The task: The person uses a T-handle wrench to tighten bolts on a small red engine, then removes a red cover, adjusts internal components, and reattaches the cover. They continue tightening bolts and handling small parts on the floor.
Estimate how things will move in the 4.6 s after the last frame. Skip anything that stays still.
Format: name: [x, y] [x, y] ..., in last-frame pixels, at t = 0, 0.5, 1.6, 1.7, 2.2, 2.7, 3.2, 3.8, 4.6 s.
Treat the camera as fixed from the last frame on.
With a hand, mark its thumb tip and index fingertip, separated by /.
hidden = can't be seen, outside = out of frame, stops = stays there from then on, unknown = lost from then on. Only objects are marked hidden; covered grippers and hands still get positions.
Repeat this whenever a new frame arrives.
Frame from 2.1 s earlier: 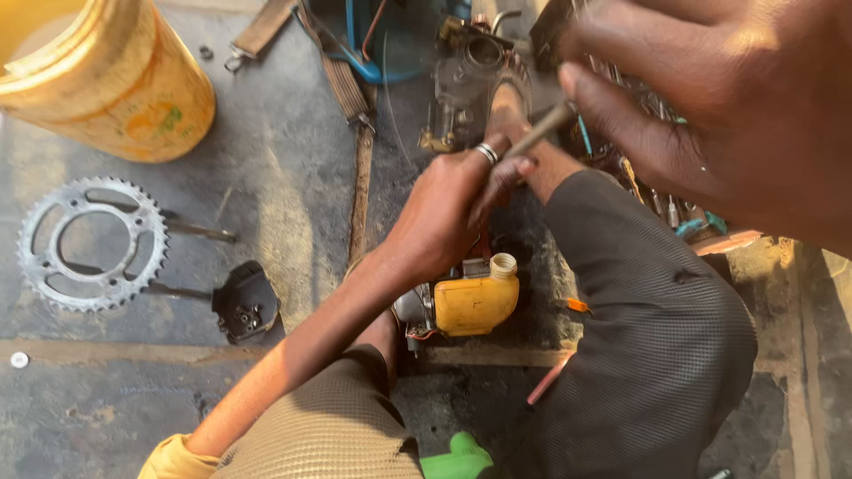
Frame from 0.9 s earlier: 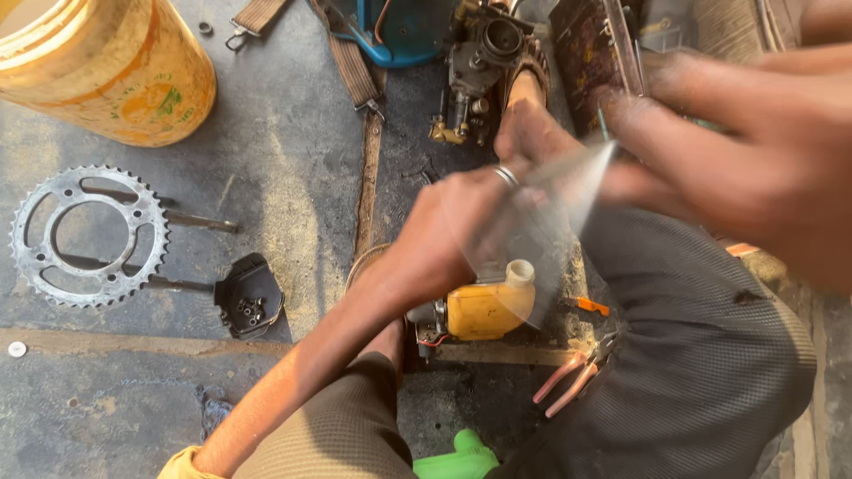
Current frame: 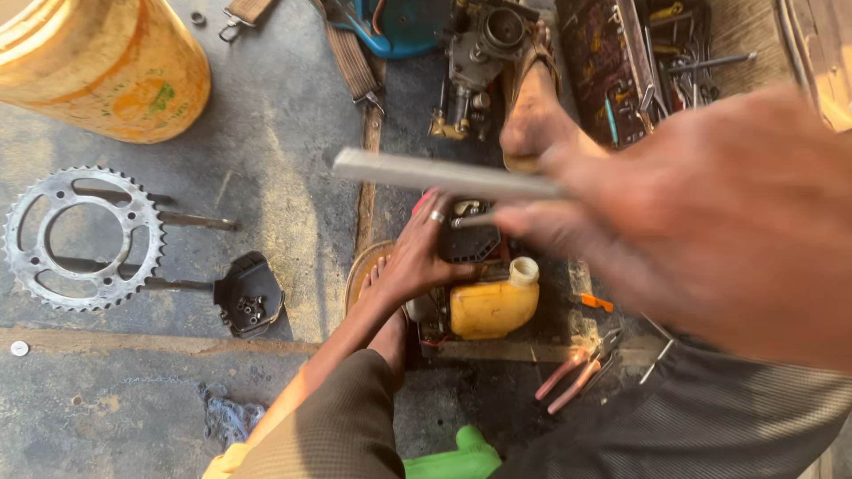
steel T-handle wrench: [513, 213] [529, 183] [521, 227] [509, 214] [531, 209] [535, 192] [538, 221] [515, 218] [519, 192]
left hand: [476, 272]/[465, 193] [483, 276]/[453, 191] [481, 284]/[460, 200] [478, 282]/[460, 197] [492, 281]/[460, 195] [487, 282]/[456, 202] [485, 280]/[450, 206] [490, 284]/[452, 203] [490, 275]/[460, 198]
right hand: [521, 226]/[548, 187] [599, 108]/[553, 155] [538, 200]/[557, 212] [532, 177]/[568, 174] [580, 285]/[568, 239] [547, 296]/[552, 233] [545, 247]/[595, 238] [530, 277]/[538, 278] [531, 220]/[565, 180]

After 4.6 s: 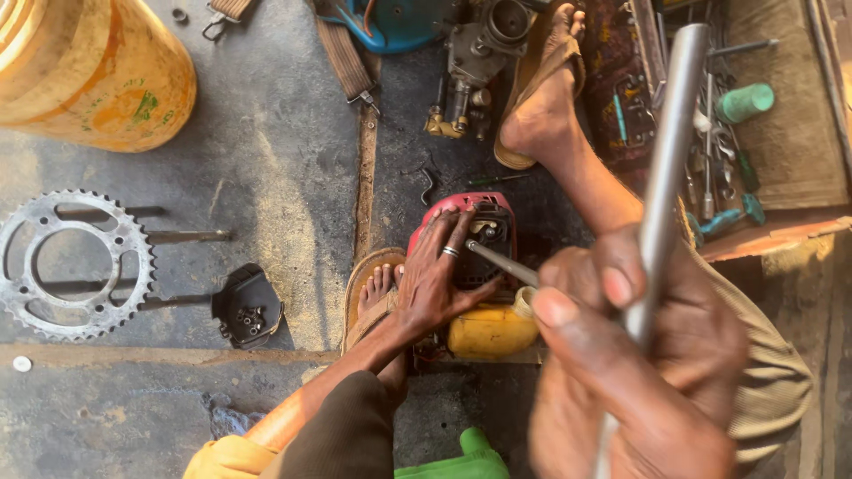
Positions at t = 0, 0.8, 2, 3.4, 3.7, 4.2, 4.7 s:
small red engine with yellow fuel tank: [477, 273] [474, 276] [467, 270] [478, 293] [474, 298] [475, 297] [468, 290]
steel T-handle wrench: [535, 278] [571, 254] [503, 298] [717, 275] [819, 417] outside [702, 460]
left hand: [496, 284]/[468, 203] [497, 288]/[474, 204] [487, 288]/[451, 207] [486, 305]/[452, 223] [443, 308]/[452, 221] [421, 322]/[462, 224] [423, 312]/[435, 232]
right hand: [547, 314]/[593, 272] [683, 299]/[655, 305] [496, 395]/[538, 337] [824, 315]/outside [527, 106]/[578, 42] [524, 112]/[556, 46] [515, 164]/[524, 117]

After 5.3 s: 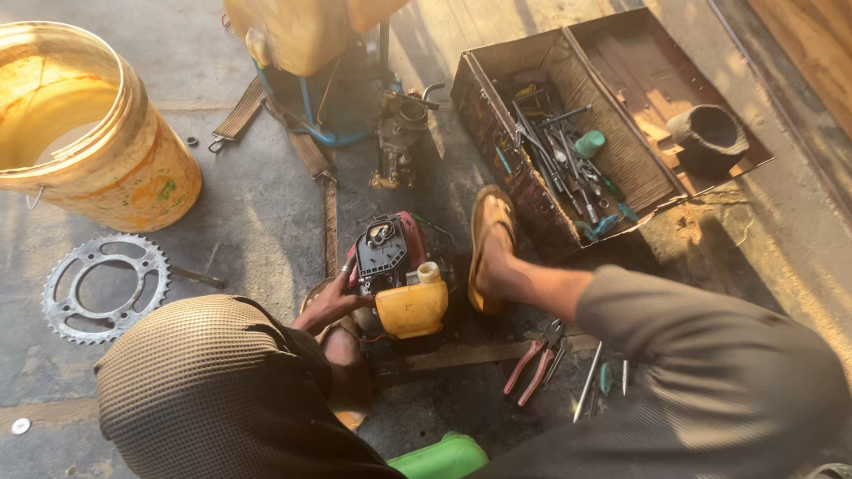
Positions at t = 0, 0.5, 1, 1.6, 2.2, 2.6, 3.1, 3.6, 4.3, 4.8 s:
left hand: [378, 302]/[358, 241] [362, 290]/[343, 247] [369, 273]/[343, 250] [369, 285]/[340, 265] [347, 255]/[336, 259] [349, 255]/[338, 271] [351, 266]/[352, 310] [352, 252]/[352, 270] [373, 257]/[347, 263] [369, 250]/[347, 255]
right hand: [558, 242]/[562, 226] [499, 295]/[488, 281] [432, 312]/[427, 279] [442, 311]/[448, 287] [457, 287]/[457, 269] [441, 237]/[452, 249] [431, 224]/[429, 248] [428, 219]/[419, 234] [458, 229]/[446, 246] [445, 228]/[433, 244]

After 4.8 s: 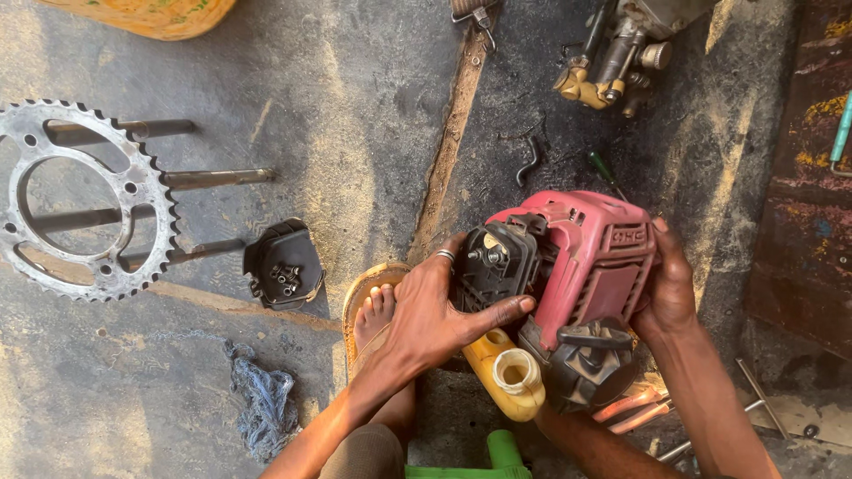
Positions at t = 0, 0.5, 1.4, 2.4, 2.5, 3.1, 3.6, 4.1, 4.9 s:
small red engine with yellow fuel tank: [559, 293] [584, 280] [560, 297] [552, 309] [548, 311] [533, 299] [551, 310] [536, 207] [676, 377]
short bent black rubber hose: [528, 160] [528, 160] [528, 160] [528, 160] [528, 160] [507, 126] [548, 174] [438, 135] [801, 363]
left hand: [525, 308]/[473, 233] [504, 369]/[462, 238] [454, 367]/[452, 286] [461, 261]/[471, 217] [516, 201]/[532, 162] [476, 161]/[514, 132] [558, 229]/[567, 203] [445, 175]/[479, 136] [652, 408]/[659, 343]
right hand: [662, 224]/[618, 221] [705, 232]/[649, 192] [638, 315]/[626, 225] [677, 328]/[644, 275] [670, 311]/[647, 278] [644, 308]/[636, 289] [551, 391]/[620, 284] [636, 232]/[716, 159] [844, 381]/[818, 341]

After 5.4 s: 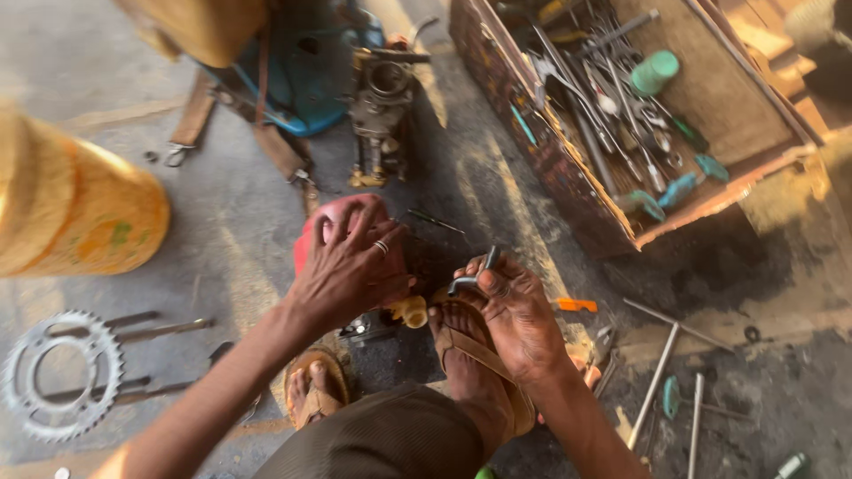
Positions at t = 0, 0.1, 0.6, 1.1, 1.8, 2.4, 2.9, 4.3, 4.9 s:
small red engine with yellow fuel tank: [357, 263] [363, 265] [366, 262] [369, 246] [393, 222] [389, 215] [386, 220] [400, 217] [401, 222]
short bent black rubber hose: [473, 277] [481, 282] [468, 298] [476, 302] [447, 236] [425, 228] [419, 260] [429, 231] [445, 224]
left hand: [408, 293]/[402, 220] [421, 287]/[409, 219] [424, 286]/[406, 225] [430, 246]/[410, 207] [438, 199]/[419, 175] [439, 194]/[421, 178] [432, 204]/[418, 189] [429, 170]/[422, 173] [433, 171]/[427, 173]
right hand: [487, 280]/[486, 271] [493, 287]/[493, 276] [484, 319]/[486, 296] [491, 324]/[488, 301] [440, 253]/[439, 240] [420, 250]/[423, 244] [415, 287]/[412, 274] [413, 263]/[416, 253] [440, 254]/[442, 247]

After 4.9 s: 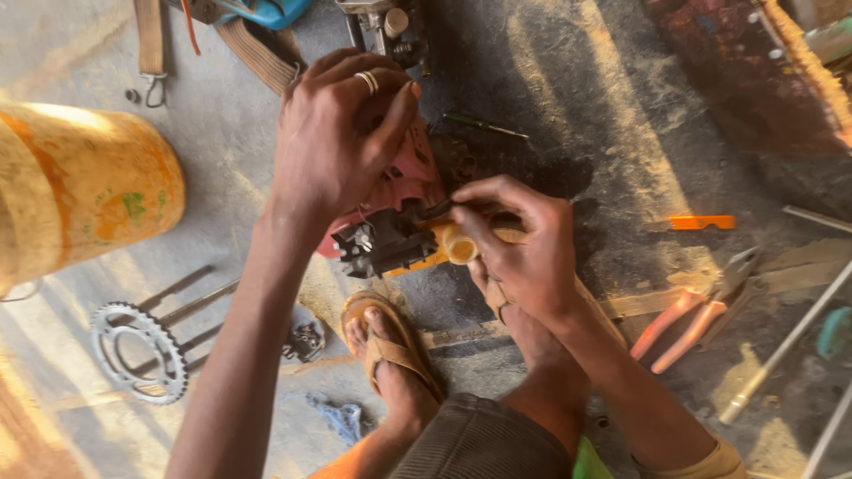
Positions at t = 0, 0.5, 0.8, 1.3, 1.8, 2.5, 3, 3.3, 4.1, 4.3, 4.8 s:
small red engine with yellow fuel tank: [382, 193] [357, 205] [339, 201] [327, 185] [363, 203] [373, 201] [373, 213] [372, 214] [370, 219] stops
steel T-handle wrench: [829, 432] [829, 432] [829, 432] [829, 432] outside outside [606, 409] [590, 417] [583, 440] [573, 459] [570, 424]
short bent black rubber hose: [437, 209] [630, 235] [596, 249] stops
left hand: [408, 87]/[403, 88] [312, 93]/[339, 121] [280, 88]/[308, 102] [308, 90]/[323, 96] [313, 74]/[318, 77] [314, 77]/[296, 81] [316, 81]/[292, 80] [321, 87]/[310, 95] [320, 84]/[296, 78] [313, 77]/[291, 75] [316, 80]/[304, 80]
right hand: [463, 211]/[462, 200] [616, 239]/[627, 222] [831, 268]/outside outside [836, 397]/outside outside/[778, 426] outside/[684, 416] outside/[684, 412] [723, 476]/[650, 411] outside/[642, 429] [685, 467]/[645, 427]

